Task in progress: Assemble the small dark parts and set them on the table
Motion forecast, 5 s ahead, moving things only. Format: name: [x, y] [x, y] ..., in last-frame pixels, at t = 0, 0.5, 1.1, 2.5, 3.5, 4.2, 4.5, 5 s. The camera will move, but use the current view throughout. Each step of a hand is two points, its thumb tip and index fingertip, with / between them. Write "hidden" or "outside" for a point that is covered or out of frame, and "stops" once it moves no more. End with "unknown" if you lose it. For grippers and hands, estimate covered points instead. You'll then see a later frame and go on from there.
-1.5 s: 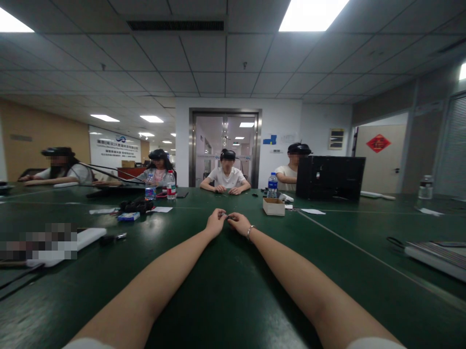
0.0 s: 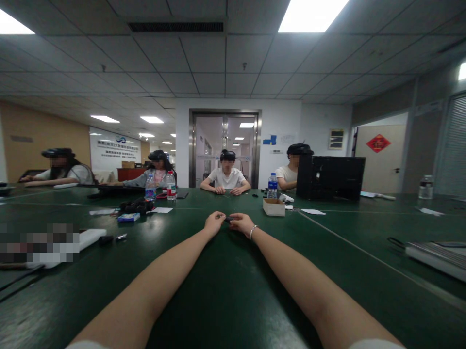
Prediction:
right hand: [230, 223]/[230, 217] [230, 217]/[231, 215] stops

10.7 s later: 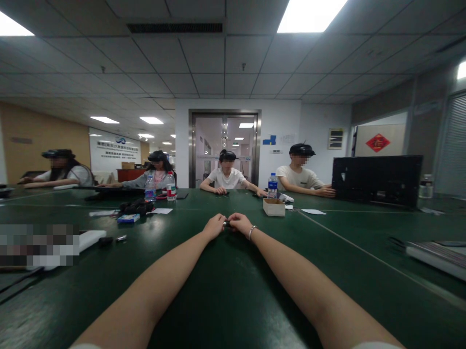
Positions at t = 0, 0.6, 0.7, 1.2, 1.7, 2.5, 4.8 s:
small black plastic housing: [227, 223] [228, 223] [228, 223] [227, 223] hidden hidden [310, 239]
small black plastic housing: [107, 240] [107, 240] [107, 240] [107, 240] [107, 240] hidden [226, 207]
small metal insert: [224, 224] [224, 224] [224, 224] [225, 224] [250, 224] [297, 224] [304, 234]
left hand: [224, 218]/[226, 221] [224, 216]/[227, 221] [225, 219]/[227, 221] [224, 217]/[227, 222] [212, 226]/[208, 224] [133, 234]/[126, 235] [218, 198]/[223, 204]
right hand: [230, 225]/[229, 220] [231, 225]/[229, 220] [230, 225]/[229, 220] [231, 225]/[228, 220] [230, 229]/[231, 229] [291, 224]/[296, 226] [223, 218]/[219, 211]

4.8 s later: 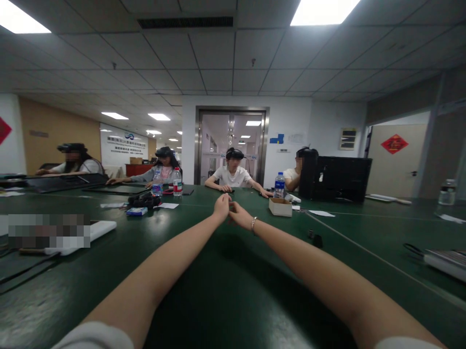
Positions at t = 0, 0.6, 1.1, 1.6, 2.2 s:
small black plastic housing: [231, 206] [234, 217] [236, 217] [235, 220] [235, 221]
left hand: [223, 196]/[228, 202] [228, 213]/[229, 213] [230, 217]/[234, 215] [232, 221]/[232, 219] [234, 221]/[232, 221]
right hand: [228, 216]/[224, 209] [229, 222]/[230, 217] [234, 221]/[237, 217] [237, 220]/[237, 217] [238, 223]/[236, 217]

